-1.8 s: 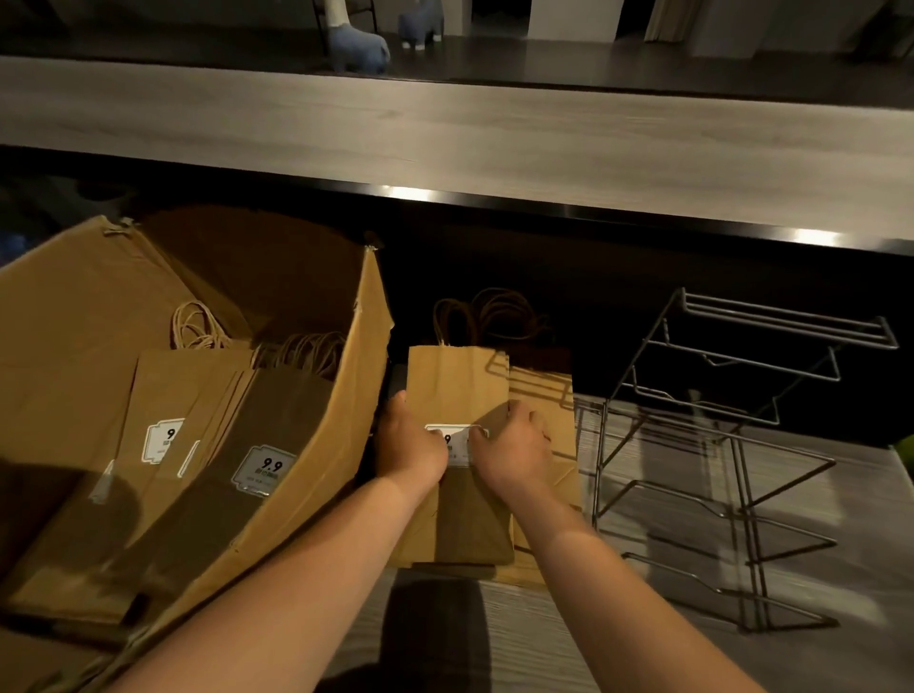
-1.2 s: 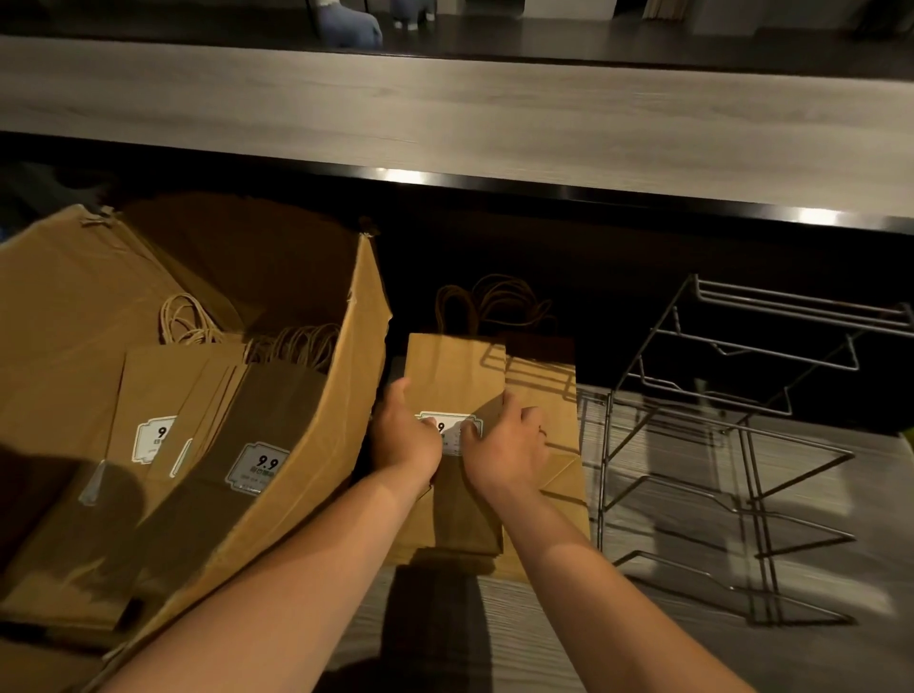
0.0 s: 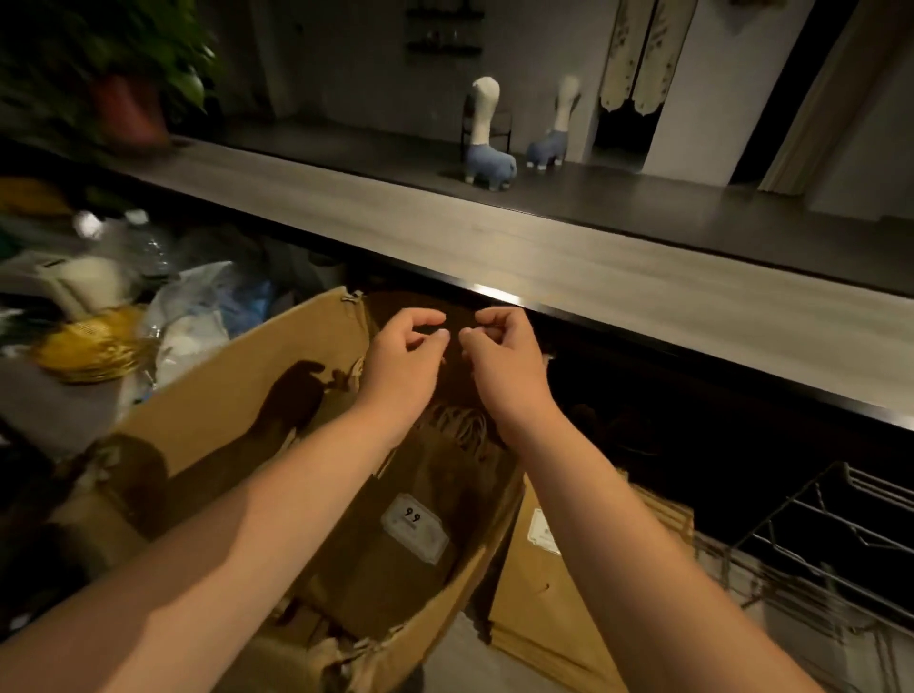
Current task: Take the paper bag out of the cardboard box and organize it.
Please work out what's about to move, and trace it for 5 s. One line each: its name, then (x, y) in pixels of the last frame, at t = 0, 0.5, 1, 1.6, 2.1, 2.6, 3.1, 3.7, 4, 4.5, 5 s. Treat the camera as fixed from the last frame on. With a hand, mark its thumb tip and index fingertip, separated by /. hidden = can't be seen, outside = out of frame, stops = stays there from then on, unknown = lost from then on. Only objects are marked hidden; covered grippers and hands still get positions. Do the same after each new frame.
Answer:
bunch of brown paper bags: (407, 532) (407, 532) (400, 533) (403, 539) (394, 523) (338, 430) (344, 348) (357, 374) (360, 375) (323, 371) (328, 372)
left hand: (444, 327)/(447, 311) (369, 422)/(365, 414) (373, 473)/(379, 441) (367, 476)/(373, 472) (410, 476)/(406, 483) (348, 401)/(359, 389) (329, 361)/(349, 334) (346, 335)/(364, 339) (359, 373)/(371, 363) (328, 357)/(336, 345) (338, 359)/(344, 345)
right hand: (467, 324)/(476, 309) (385, 401)/(395, 380) (420, 479)/(386, 456) (429, 460)/(418, 457) (429, 452)/(418, 450) (400, 374)/(453, 365) (372, 355)/(374, 355) (385, 360)/(392, 354) (387, 365)/(392, 359) (406, 489)/(380, 470) (415, 488)/(397, 477)

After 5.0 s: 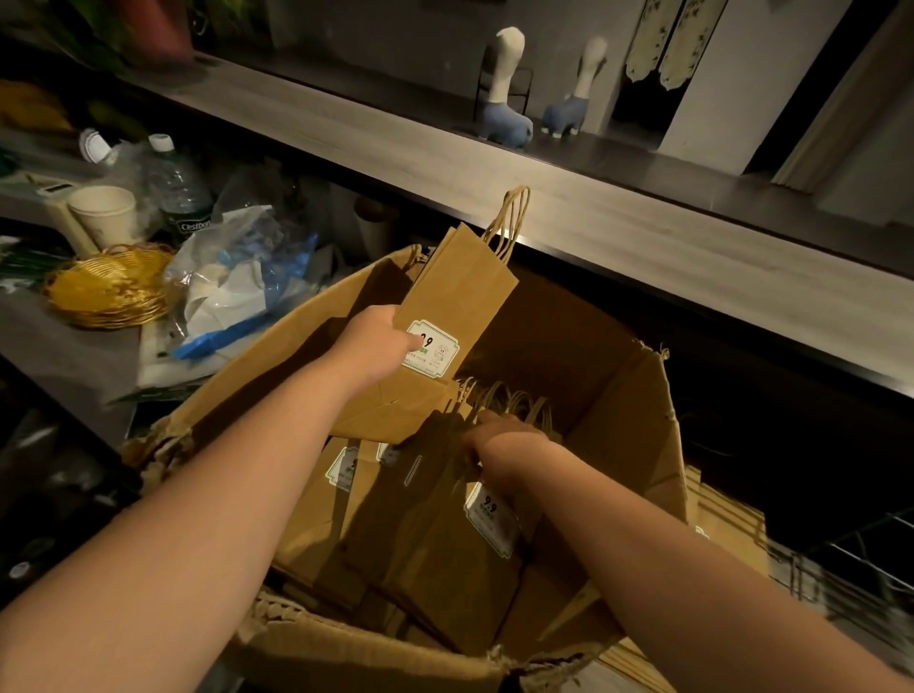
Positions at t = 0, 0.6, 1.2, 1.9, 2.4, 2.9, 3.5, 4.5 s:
bunch of brown paper bags: (424, 346) (437, 361) (455, 382) (459, 363) (478, 387) (485, 375) (482, 390) (805, 360)
left hand: (424, 330)/(425, 315) (434, 356)/(444, 346) (462, 345)/(454, 339) (448, 330)/(461, 329) (442, 393)/(455, 364) (444, 402)/(437, 360) (442, 431)/(435, 403) (724, 351)/(716, 321)
right hand: (490, 474)/(467, 461) (486, 405)/(475, 392) (489, 389)/(486, 341) (508, 329)/(589, 320) (532, 325)/(537, 313) (509, 335)/(545, 292) (493, 414)/(493, 389) (756, 368)/(769, 329)

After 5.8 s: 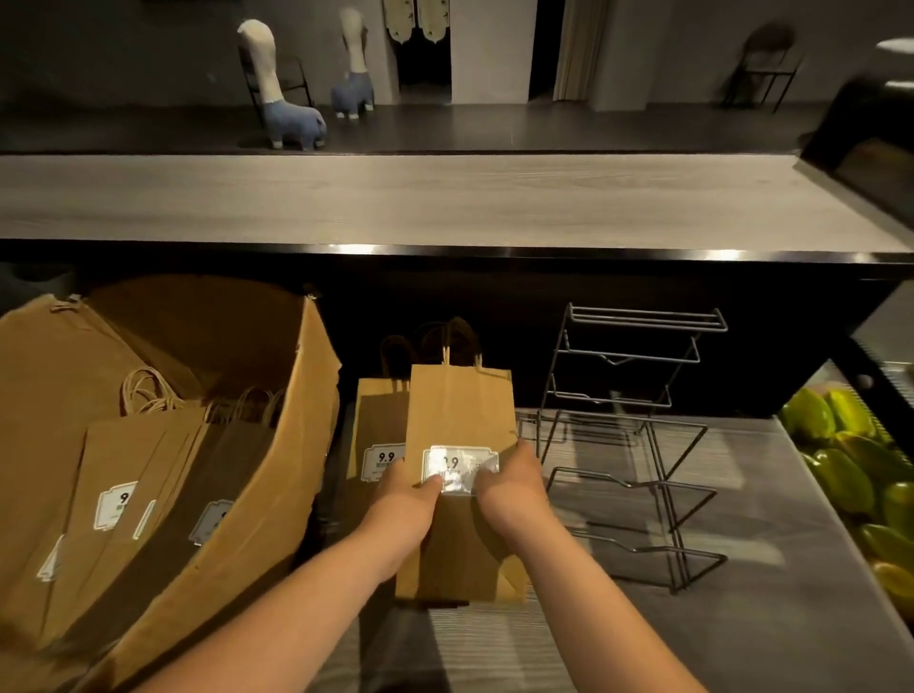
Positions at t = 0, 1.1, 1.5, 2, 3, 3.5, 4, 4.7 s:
bunch of brown paper bags: (460, 476) (502, 476) (494, 472) (476, 455) stops
bunch of brown paper bags: (207, 526) (207, 526) (207, 526) (207, 526) (207, 526) (207, 538) (217, 536) (236, 530)
left hand: (435, 468)/(400, 452) (449, 498)/(446, 454) (452, 500)/(449, 456) (423, 388)/(426, 365) (127, 423)/(143, 422) (176, 501)/(183, 475) (181, 522)/(194, 489) (201, 500)/(198, 458)
right hand: (485, 469)/(504, 451) (511, 467)/(554, 426) (496, 462)/(542, 419) (432, 390)/(449, 354) (138, 400)/(164, 386) (214, 432)/(228, 418) (225, 444)/(238, 439) (238, 456)/(257, 443)

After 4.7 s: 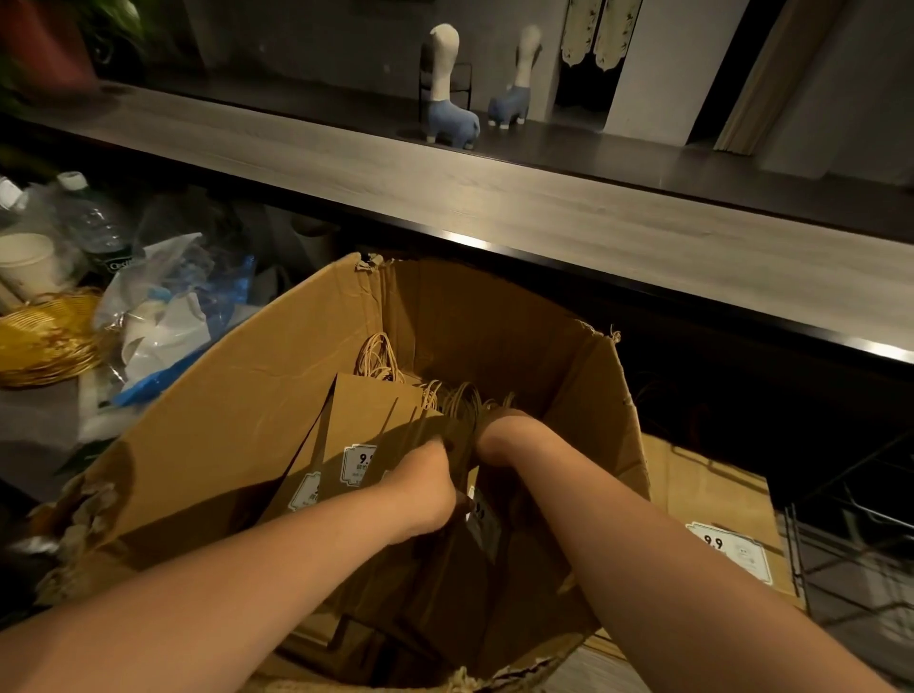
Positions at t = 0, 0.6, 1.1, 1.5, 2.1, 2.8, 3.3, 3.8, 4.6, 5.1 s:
bunch of brown paper bags: (468, 532) (393, 479) (330, 458) (341, 455) (361, 456) (375, 486) (366, 471) (384, 461) (396, 440) (400, 388)
left hand: (449, 492)/(439, 446) (384, 452)/(385, 431) (334, 418)/(337, 411) (345, 415)/(347, 413) (370, 422)/(365, 399) (374, 450)/(372, 424) (378, 423)/(370, 418) (400, 401)/(402, 427) (347, 435)/(378, 412) (354, 418)/(362, 393)
right hand: (468, 455)/(475, 445) (461, 426)/(455, 439) (450, 462)/(417, 433) (449, 495)/(407, 467) (478, 488)/(443, 456) (434, 457)/(432, 446) (423, 399)/(404, 400) (419, 402)/(397, 384) (424, 364)/(501, 296) (416, 375)/(430, 327)

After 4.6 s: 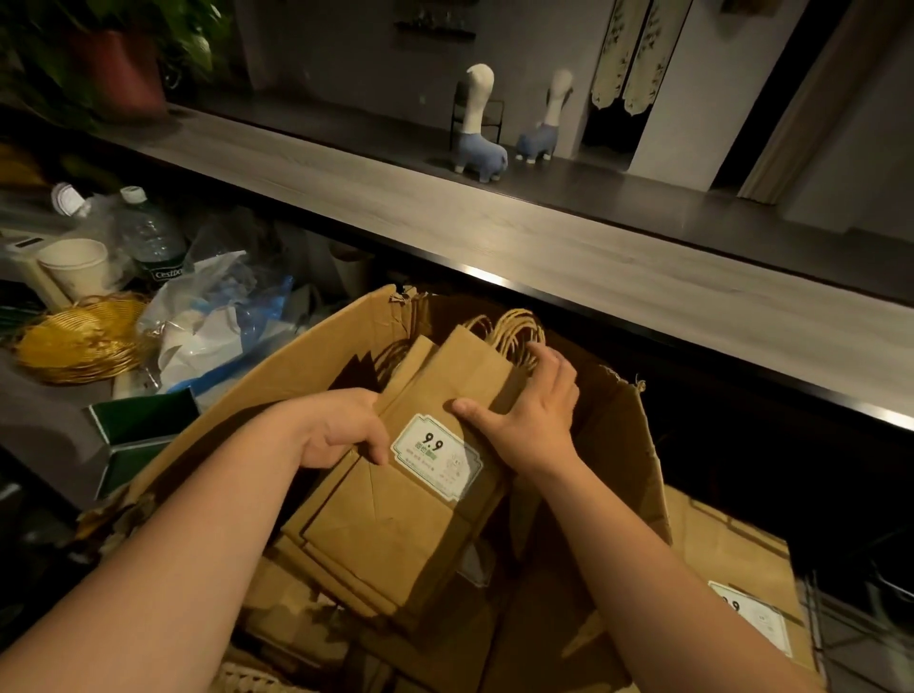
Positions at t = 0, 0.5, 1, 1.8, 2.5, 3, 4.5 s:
bunch of brown paper bags: (421, 472) (429, 420) (432, 433) (460, 369) (875, 502) (865, 606) (638, 579)
left hand: (373, 462)/(403, 440) (380, 445)/(390, 421) (403, 462)/(406, 425) (443, 376)/(440, 346) (767, 459)/(790, 431) (792, 562)/(789, 528) (601, 559)/(572, 496)
right hand: (453, 398)/(531, 337) (446, 409)/(461, 363) (452, 456)/(447, 434) (476, 391)/(479, 351) (860, 497)/(850, 446) (857, 598)/(845, 548) (661, 581)/(676, 559)

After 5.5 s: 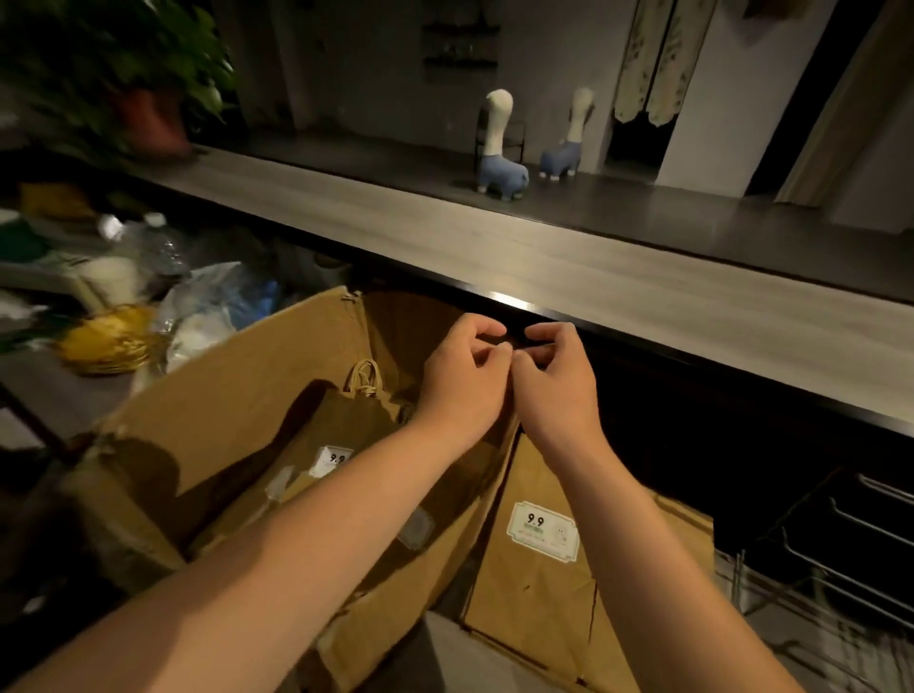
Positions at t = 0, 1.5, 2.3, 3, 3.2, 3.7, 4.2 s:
bunch of brown paper bags: (407, 532) (369, 502) (285, 457) (282, 441) (305, 454) (321, 456) (308, 388)
left hand: (499, 339)/(502, 324) (361, 473)/(363, 457) (321, 447)/(308, 428) (306, 433)/(302, 425) (315, 444)/(308, 433) (334, 436)/(333, 432) (328, 387)/(326, 390)
right hand: (512, 346)/(525, 321) (410, 469)/(394, 450) (423, 460)/(436, 457) (401, 475)/(406, 478) (405, 447)/(413, 449) (413, 438)/(421, 442) (385, 408)/(378, 396)

